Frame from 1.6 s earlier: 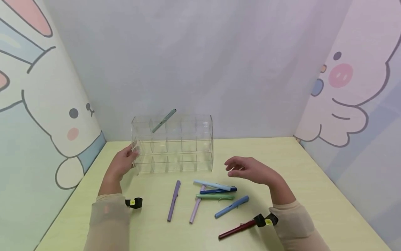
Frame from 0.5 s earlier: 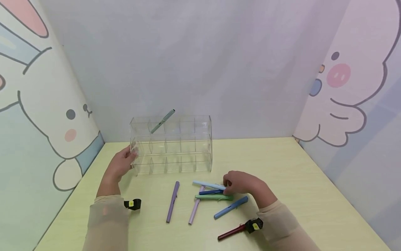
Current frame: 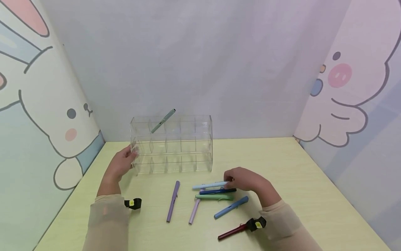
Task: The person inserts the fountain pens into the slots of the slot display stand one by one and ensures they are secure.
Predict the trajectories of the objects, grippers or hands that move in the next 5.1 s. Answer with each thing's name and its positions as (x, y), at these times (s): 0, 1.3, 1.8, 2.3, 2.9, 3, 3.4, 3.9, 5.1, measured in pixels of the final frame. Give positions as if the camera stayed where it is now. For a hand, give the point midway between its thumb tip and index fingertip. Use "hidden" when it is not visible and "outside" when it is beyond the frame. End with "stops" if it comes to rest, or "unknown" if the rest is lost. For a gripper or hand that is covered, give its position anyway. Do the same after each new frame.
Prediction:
pale sky-blue fountain pen: (211, 185) (219, 170) (221, 162) (224, 154) (227, 147) (228, 145) (228, 145) (221, 134) (199, 107)
right hand: (227, 189) (228, 163) (231, 158) (235, 150) (241, 145) (242, 144) (243, 143) (235, 130) (209, 97)

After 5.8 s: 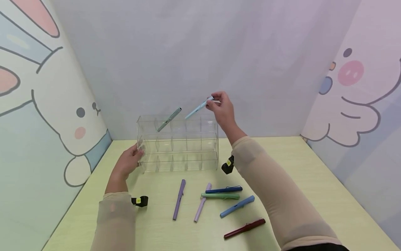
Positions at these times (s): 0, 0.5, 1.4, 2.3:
pale sky-blue fountain pen: (200, 107) (197, 109) (186, 119) (185, 119)
right hand: (210, 97) (207, 99) (196, 108) (193, 108)

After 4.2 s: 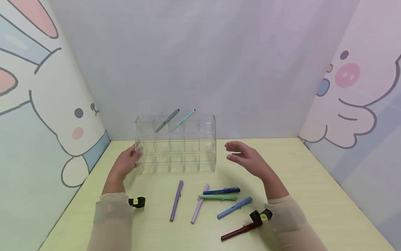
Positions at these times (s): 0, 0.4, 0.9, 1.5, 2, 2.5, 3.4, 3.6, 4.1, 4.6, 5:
navy blue fountain pen: (221, 191) (221, 191) (221, 191) (221, 191) (221, 192) (221, 193) (226, 169) (229, 163) (231, 158) (232, 150) (235, 138)
right hand: (228, 153) (228, 166) (230, 181) (231, 189) (232, 192) (233, 195) (232, 165) (233, 157) (236, 148) (244, 141) (248, 130)

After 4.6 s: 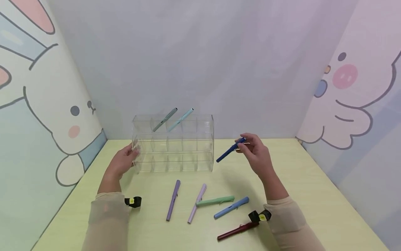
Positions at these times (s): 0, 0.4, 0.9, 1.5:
navy blue fountain pen: (231, 150) (233, 138) (224, 110) (211, 108)
right hand: (242, 141) (247, 130) (237, 100) (223, 97)

